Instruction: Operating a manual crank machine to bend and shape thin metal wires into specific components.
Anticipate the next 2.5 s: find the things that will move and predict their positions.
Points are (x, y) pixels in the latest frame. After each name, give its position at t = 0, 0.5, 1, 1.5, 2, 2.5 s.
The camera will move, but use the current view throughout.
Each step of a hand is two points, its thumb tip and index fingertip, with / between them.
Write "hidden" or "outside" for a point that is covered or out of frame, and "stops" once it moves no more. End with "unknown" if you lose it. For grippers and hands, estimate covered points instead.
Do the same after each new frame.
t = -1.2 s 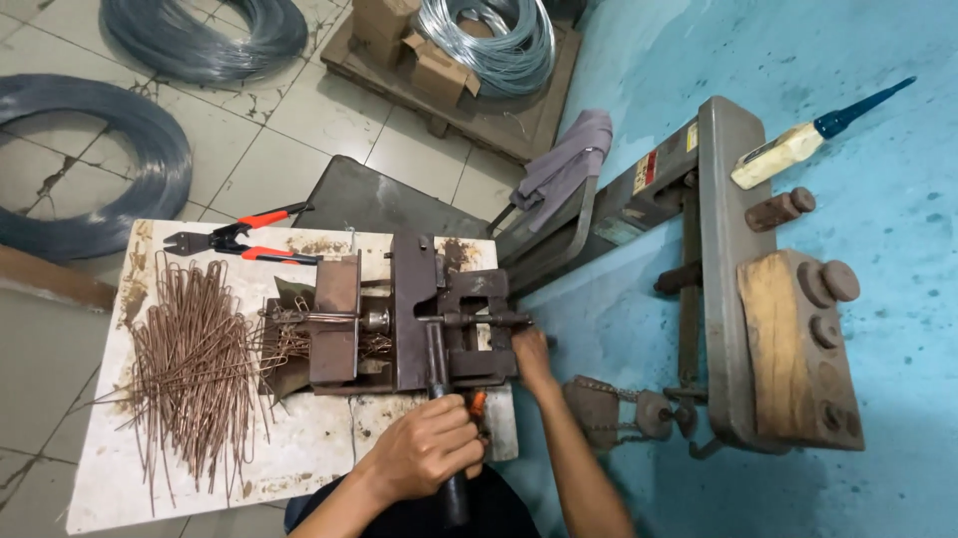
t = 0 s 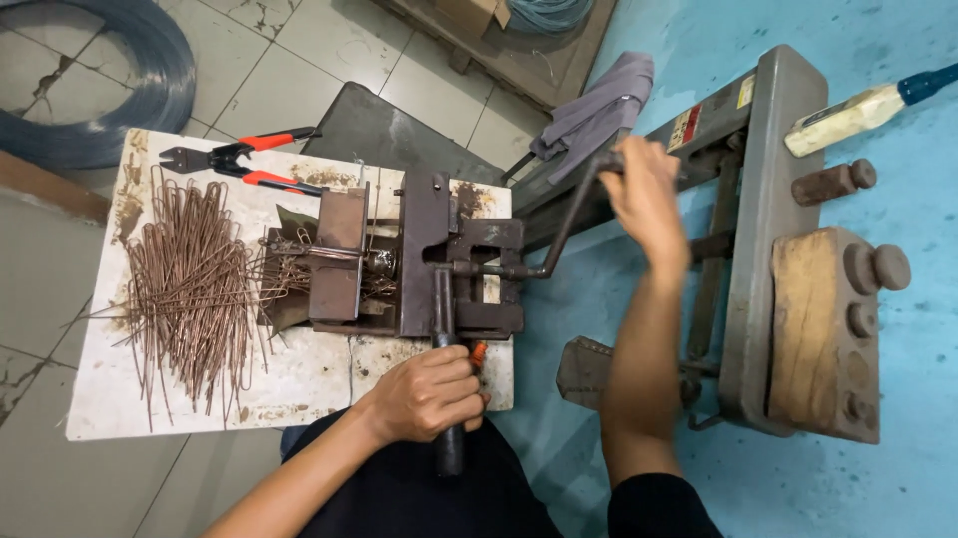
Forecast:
dark metal crank handle: (575, 209) (532, 260) (542, 333) (592, 239) (534, 261) (538, 326)
right hand: (598, 180)/(609, 164) (514, 231)/(519, 229) (538, 408)/(559, 406) (629, 235)/(642, 214) (524, 226)/(514, 215) (532, 397)/(537, 394)

